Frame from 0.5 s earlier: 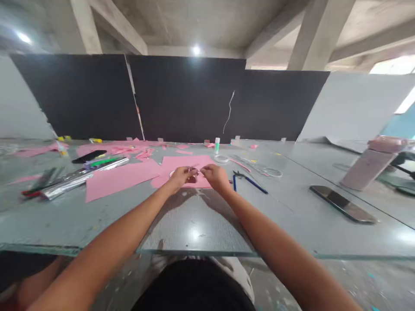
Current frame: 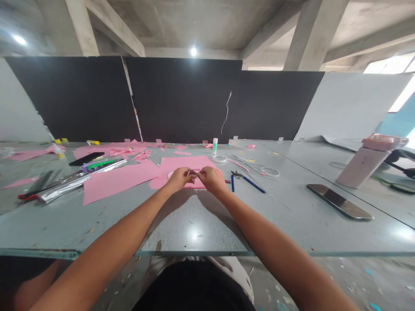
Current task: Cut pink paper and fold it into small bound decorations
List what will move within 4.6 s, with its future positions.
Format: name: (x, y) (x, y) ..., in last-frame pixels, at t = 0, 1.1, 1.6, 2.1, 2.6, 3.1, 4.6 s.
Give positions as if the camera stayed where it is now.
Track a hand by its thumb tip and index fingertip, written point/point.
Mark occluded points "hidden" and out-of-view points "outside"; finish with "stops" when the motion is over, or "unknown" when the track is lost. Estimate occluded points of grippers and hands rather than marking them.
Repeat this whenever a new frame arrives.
right hand: (199, 174)/(199, 177) (199, 172)/(197, 169) (198, 174)/(196, 170) (200, 174)/(197, 166) (200, 174)/(197, 167) (202, 175)/(196, 167) (199, 176)/(197, 173)

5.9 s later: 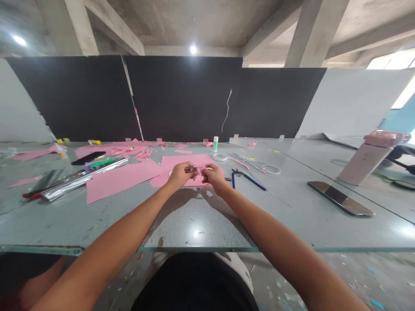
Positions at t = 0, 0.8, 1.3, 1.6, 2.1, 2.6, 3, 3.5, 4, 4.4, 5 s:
left hand: (202, 173)/(196, 171) (200, 172)/(195, 169) (200, 176)/(195, 173) (195, 166)/(188, 165) (196, 169)/(189, 167) (197, 172)/(192, 169) (195, 169)/(190, 168) (198, 173)/(193, 170) stops
right hand: (202, 171)/(203, 168) (199, 173)/(197, 174) (200, 175)/(199, 181) (204, 176)/(194, 166) (198, 169)/(197, 170) (200, 171)/(200, 172) (201, 170)/(201, 170) (200, 171)/(200, 171) (197, 174)/(197, 171) (199, 172)/(199, 170) (198, 173)/(196, 173)

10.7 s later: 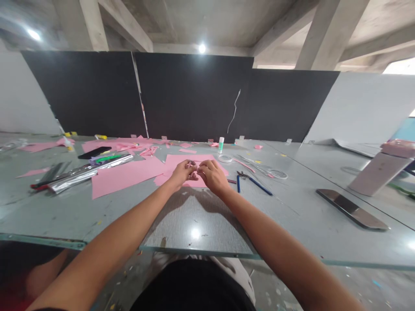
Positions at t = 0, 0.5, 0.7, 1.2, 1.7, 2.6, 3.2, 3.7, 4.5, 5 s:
right hand: (197, 171)/(197, 172) (201, 171)/(201, 172) (202, 173)/(201, 174) (202, 171)/(202, 173) (202, 175)/(200, 176) (203, 168)/(204, 167) (204, 169)/(205, 168) (201, 172)/(201, 176) (200, 171)/(199, 172) (201, 171)/(200, 172)

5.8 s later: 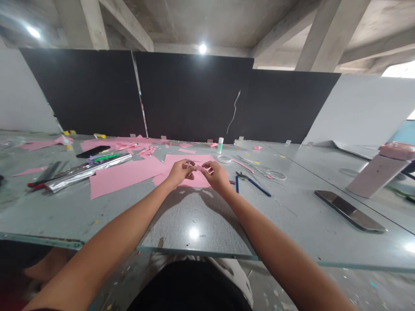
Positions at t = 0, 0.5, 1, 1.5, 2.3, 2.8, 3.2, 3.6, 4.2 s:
small folded pink paper decoration: (197, 167) (197, 167) (200, 173) (200, 173) (197, 170) (198, 171) (198, 172) (196, 170) (175, 163)
left hand: (200, 167)/(195, 166) (201, 166)/(195, 166) (200, 171)/(198, 170) (200, 173)/(198, 171) (201, 169)/(196, 169) (199, 169)/(194, 168) (199, 172)/(196, 170) (195, 169)/(191, 166) (181, 165)/(177, 164)
right hand: (201, 170)/(201, 168) (200, 171)/(199, 172) (201, 174)/(201, 180) (202, 179)/(203, 180) (198, 173)/(198, 174) (202, 172)/(202, 175) (202, 174)/(203, 179) (202, 173)/(202, 180) (193, 175)/(191, 171)

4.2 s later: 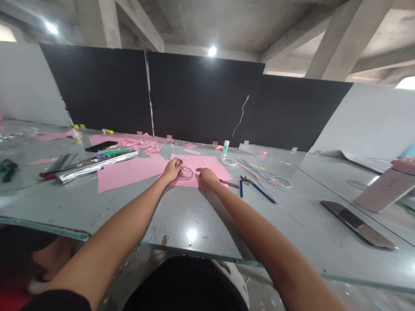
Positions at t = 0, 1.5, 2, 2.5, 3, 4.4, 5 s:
small folded pink paper decoration: (180, 162) (196, 160) (200, 159) (202, 163) stops
thin white tape roll: (185, 174) (193, 183) (197, 175) (198, 177) (198, 179) (158, 184) (158, 184)
left hand: (186, 165)/(182, 164) (196, 164)/(195, 162) (203, 162)/(200, 162) (206, 166)/(202, 165) (207, 165)/(203, 164) (203, 161)/(195, 161) (204, 163)/(197, 162)
right hand: (197, 175)/(195, 171) (203, 174)/(205, 172) (209, 165)/(206, 165) (204, 167)/(205, 169) (203, 170)/(202, 171) (205, 170)/(206, 164) (204, 168)/(206, 165)

